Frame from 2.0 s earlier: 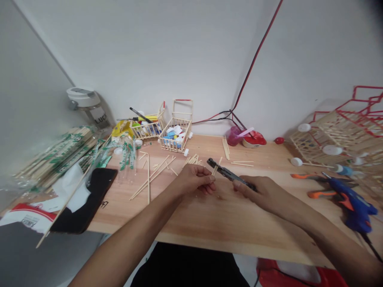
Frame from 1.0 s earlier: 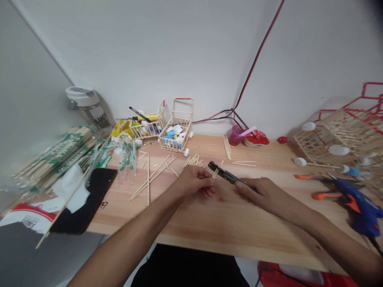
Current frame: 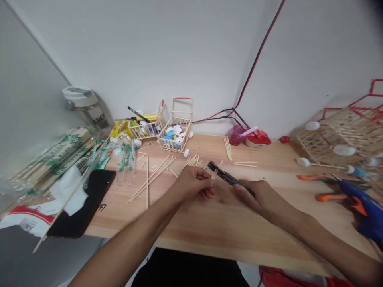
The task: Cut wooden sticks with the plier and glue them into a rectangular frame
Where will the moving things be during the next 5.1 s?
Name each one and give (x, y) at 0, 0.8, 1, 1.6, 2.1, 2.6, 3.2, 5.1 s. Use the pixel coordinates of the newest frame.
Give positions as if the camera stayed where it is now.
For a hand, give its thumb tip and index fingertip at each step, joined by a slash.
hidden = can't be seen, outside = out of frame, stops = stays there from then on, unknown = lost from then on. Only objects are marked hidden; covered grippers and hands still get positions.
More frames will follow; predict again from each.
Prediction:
black cutting pliers: (227, 176) (226, 176) (222, 174) (223, 180) (248, 148) (242, 156) (245, 155) (250, 153)
short wooden stick: (214, 175) (213, 174) (209, 172) (210, 179) hidden hidden hidden (229, 157)
medium-length wooden stick: (217, 170) (216, 169) (212, 168) (212, 178) hidden hidden hidden hidden
left hand: (219, 182)/(213, 184) (219, 182)/(211, 183) (214, 180)/(208, 181) (218, 188)/(209, 190) (190, 164)/(189, 170) (191, 162)/(189, 167) (206, 150)/(206, 153) (225, 164)/(223, 166)
right hand: (232, 185)/(238, 198) (232, 185)/(236, 193) (228, 183)/(236, 194) (229, 188)/(232, 199) (262, 144)/(236, 161) (252, 152)/(230, 168) (257, 151)/(233, 166) (236, 160)/(232, 162)

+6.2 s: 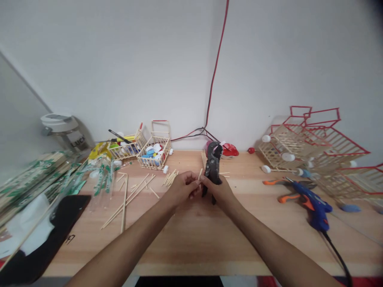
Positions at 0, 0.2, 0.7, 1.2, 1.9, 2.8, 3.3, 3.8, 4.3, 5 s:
left hand: (205, 180)/(200, 184) (203, 182)/(199, 185) (202, 180)/(198, 179) (204, 180)/(199, 184) (203, 180)/(202, 181) (203, 184)/(199, 185) (201, 185)/(199, 187) (195, 182)/(195, 189) (123, 172)/(125, 177) (105, 184)/(108, 186)

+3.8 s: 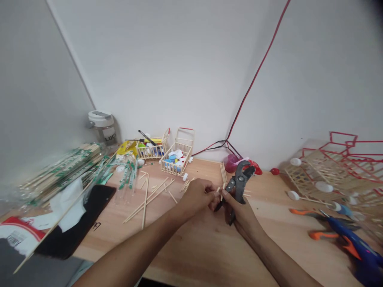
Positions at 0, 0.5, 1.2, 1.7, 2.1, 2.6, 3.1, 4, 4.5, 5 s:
black cutting pliers: (238, 186) (237, 187) (235, 187) (235, 187) (235, 187) (235, 187) (236, 188) (228, 188) (235, 185) (232, 187)
long wooden stick: (145, 201) (145, 201) (145, 201) (145, 201) (145, 201) (144, 209) (140, 197) (213, 183) (223, 177) (220, 179)
short wooden stick: (223, 191) (223, 193) (222, 194) (221, 194) (222, 194) (221, 195) (222, 194) (215, 204) (221, 200) (218, 200)
left hand: (218, 194)/(218, 202) (149, 171)/(150, 175) (131, 179)/(131, 182) (132, 174)/(135, 178) (140, 178)/(141, 181) (152, 193)/(149, 198) (143, 187)/(140, 197) (217, 178)/(212, 178) (221, 212)/(210, 201) (222, 209)/(211, 206)
right hand: (222, 191)/(223, 195) (222, 191)/(224, 193) (221, 193)/(221, 194) (221, 192)/(221, 193) (220, 193)/(221, 193) (220, 192)/(221, 193) (220, 194)/(222, 193) (214, 199)/(214, 201) (221, 193)/(225, 199) (219, 195)/(222, 201)

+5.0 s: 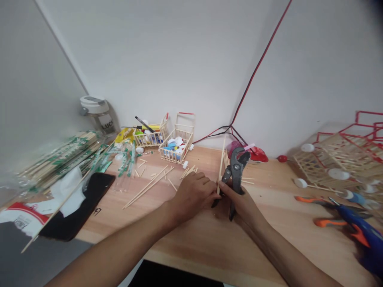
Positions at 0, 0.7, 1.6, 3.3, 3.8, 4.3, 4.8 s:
black cutting pliers: (234, 175) (235, 174) (237, 174) (237, 174) (230, 176) (224, 183) (223, 184)
long wooden stick: (221, 166) (225, 164) (228, 159) (226, 172) (215, 143) (219, 157) (218, 162)
short wooden stick: (218, 187) (219, 186) (220, 181) (219, 184) (204, 165) (207, 174) (206, 176)
left hand: (222, 197)/(211, 193) (221, 196)/(211, 194) (221, 189)/(223, 190) (221, 189)/(220, 197) (206, 168)/(207, 174) (211, 177)/(209, 182) (208, 178)/(209, 182)
right hand: (219, 183)/(222, 188) (220, 182)/(224, 187) (220, 182)/(216, 176) (221, 181)/(221, 188) (235, 180)/(227, 192) (228, 186)/(224, 201) (226, 187)/(224, 204)

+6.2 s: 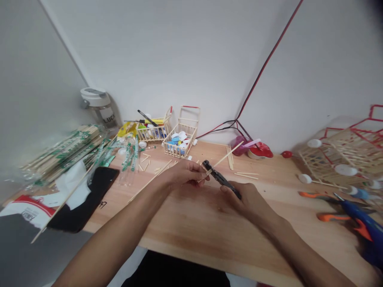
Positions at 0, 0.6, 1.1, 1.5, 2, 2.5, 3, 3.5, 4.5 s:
black cutting pliers: (221, 178) (232, 196) (241, 178) (248, 163) (256, 162) (260, 161) (254, 163) (258, 164) (248, 165)
long wooden stick: (223, 159) (228, 180) (227, 176) (227, 176) (227, 176) (230, 169) (243, 163) (239, 160) (238, 171)
short wooden stick: (206, 174) (214, 197) (212, 198) (198, 164) (217, 172) (222, 172) (228, 173) (226, 172) (230, 183)
left hand: (211, 176)/(208, 181) (222, 200)/(216, 202) (216, 200)/(211, 203) (198, 167)/(197, 172) (214, 175)/(213, 178) (213, 174)/(215, 178) (238, 179)/(230, 182) (239, 178)/(229, 180) (241, 184)/(233, 188)
right hand: (221, 186)/(233, 200) (234, 206)/(229, 211) unknown

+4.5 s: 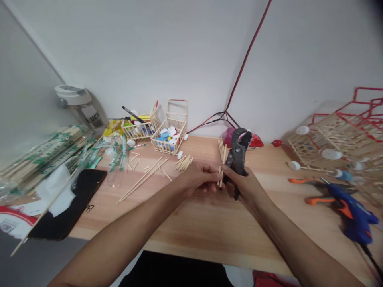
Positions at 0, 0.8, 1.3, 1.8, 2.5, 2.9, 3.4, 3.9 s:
black cutting pliers: (237, 157) (241, 156) (241, 155) (243, 154) (247, 150) (245, 146) (247, 149) (224, 158)
long wooden stick: (224, 163) (228, 163) (227, 164) (214, 152) (223, 140) (219, 137) (222, 141) (202, 130)
short wooden stick: (219, 176) (224, 175) (224, 172) (212, 163) (218, 157) (214, 154) (215, 157) (197, 144)
left hand: (229, 176)/(222, 181) (229, 186)/(226, 189) (230, 178)/(227, 181) (221, 166)/(217, 172) (224, 163)/(219, 170) (221, 159)/(216, 167) (218, 159)/(215, 166) (200, 149)/(196, 157)
right hand: (221, 166)/(223, 177) (226, 162)/(231, 170) (224, 164)/(227, 174) unknown

